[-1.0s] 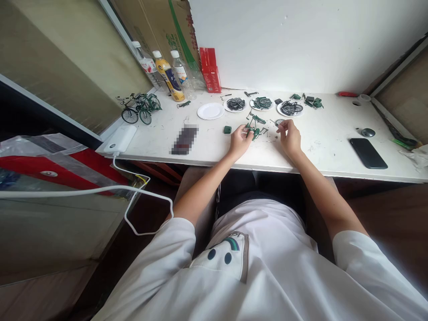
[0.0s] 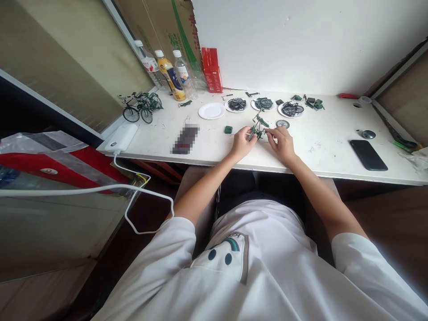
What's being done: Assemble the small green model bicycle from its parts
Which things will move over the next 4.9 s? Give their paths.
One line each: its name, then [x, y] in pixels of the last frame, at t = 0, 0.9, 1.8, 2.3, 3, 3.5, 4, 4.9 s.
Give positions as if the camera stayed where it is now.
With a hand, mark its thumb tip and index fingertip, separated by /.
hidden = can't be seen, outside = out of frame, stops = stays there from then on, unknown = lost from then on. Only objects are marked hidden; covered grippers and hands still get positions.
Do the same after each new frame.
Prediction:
right hand: [268, 134]/[263, 131] [268, 135]/[263, 132] [266, 135]/[266, 135] [265, 137]/[267, 136] [269, 135]/[270, 140] [266, 137]/[269, 136] stops

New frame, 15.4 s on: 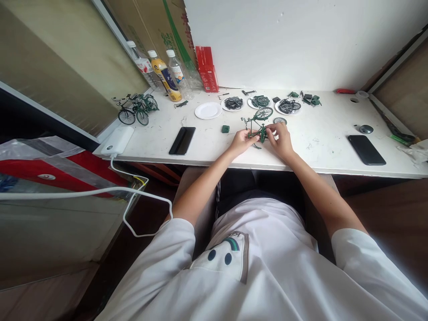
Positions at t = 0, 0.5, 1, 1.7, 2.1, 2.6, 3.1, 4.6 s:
right hand: [268, 130]/[265, 130] [268, 130]/[265, 130] [267, 130]/[267, 134] [263, 135]/[266, 136] [263, 136]/[266, 137] [261, 136]/[265, 137] [260, 136]/[265, 138] [322, 219]/[198, 145]

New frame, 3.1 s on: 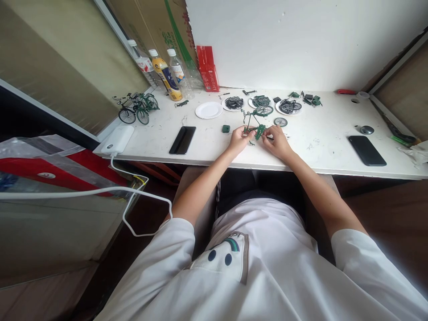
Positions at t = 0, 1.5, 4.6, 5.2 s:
right hand: [261, 136]/[265, 138] [326, 221]/[200, 144] unknown

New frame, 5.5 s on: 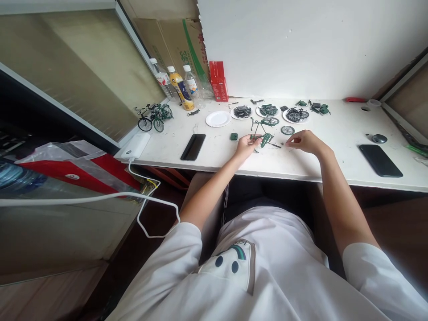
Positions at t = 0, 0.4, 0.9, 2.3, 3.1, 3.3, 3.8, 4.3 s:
right hand: [282, 145]/[288, 146] [279, 140]/[277, 137] [276, 141]/[271, 140] [282, 136]/[276, 135] [285, 139]/[284, 131] [288, 138]/[284, 135] [281, 142]/[280, 141] [292, 134]/[291, 134]

